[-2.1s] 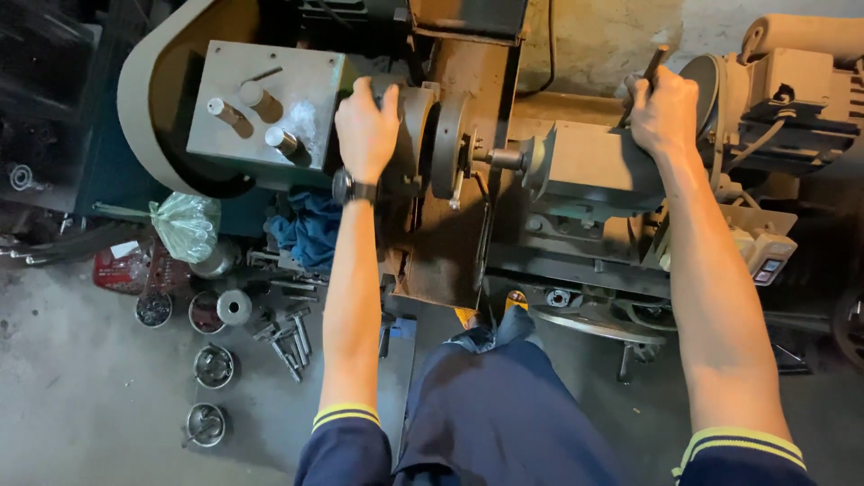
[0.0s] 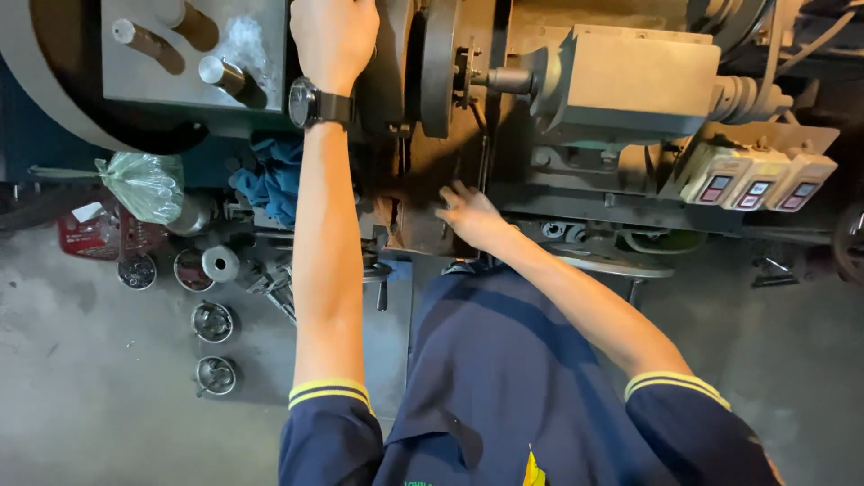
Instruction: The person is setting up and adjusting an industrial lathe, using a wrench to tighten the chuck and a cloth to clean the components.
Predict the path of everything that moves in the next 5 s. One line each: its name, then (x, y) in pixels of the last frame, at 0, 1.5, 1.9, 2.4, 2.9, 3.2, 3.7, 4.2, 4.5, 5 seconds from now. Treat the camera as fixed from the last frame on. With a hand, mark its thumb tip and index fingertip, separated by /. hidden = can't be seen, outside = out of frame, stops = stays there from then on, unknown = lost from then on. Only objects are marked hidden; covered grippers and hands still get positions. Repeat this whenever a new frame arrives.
steel combination wrench: hidden hidden (453, 217) (476, 146) (474, 147) (474, 151) (479, 142) (476, 138) (477, 140) (487, 133)
right hand: (448, 209)/(440, 211) (452, 169)/(475, 138) (439, 227)/(438, 215) (479, 120)/(484, 112) (470, 116)/(475, 109) (472, 115)/(476, 109) (481, 115)/(484, 108) (472, 110)/(476, 108) (471, 114)/(475, 109) (482, 109)/(484, 102)

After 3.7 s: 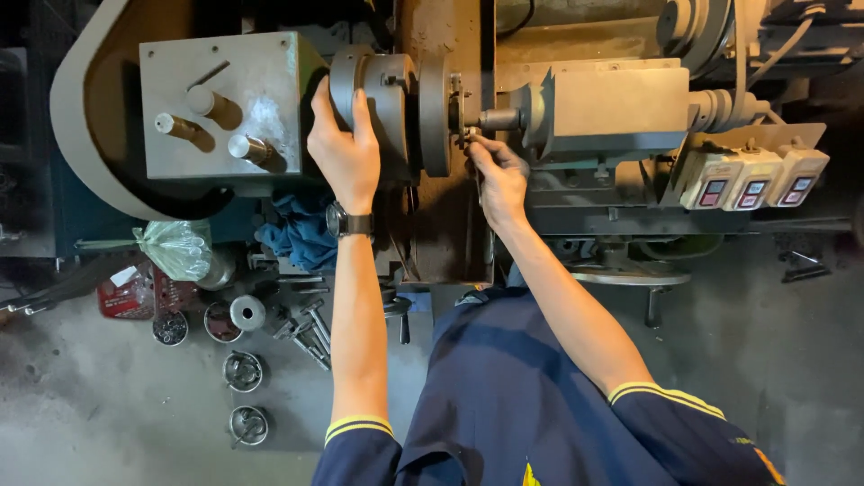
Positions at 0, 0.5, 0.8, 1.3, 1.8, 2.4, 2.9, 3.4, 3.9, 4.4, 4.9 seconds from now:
steel combination wrench: (478, 173) (475, 169) (476, 171) (484, 164) (477, 169) (480, 185) (460, 210) stops
left hand: (356, 96)/(329, 76) (361, 141)/(324, 124) (361, 138)/(324, 123) (384, 194)/(343, 195) (359, 103)/(326, 82) (357, 101)/(334, 84) (357, 81)/(339, 71) (372, 209)/(355, 195) (365, 41)/(343, 49) (380, 218)/(370, 203) (400, 327)/(390, 325)
right hand: (477, 148)/(478, 143) (468, 145)/(471, 142) (467, 149)/(470, 144) (476, 144)/(477, 137) (471, 153)/(470, 144) (484, 168)/(489, 157) (473, 252)/(456, 248) (474, 245)/(456, 244) (481, 247)/(478, 235) unknown

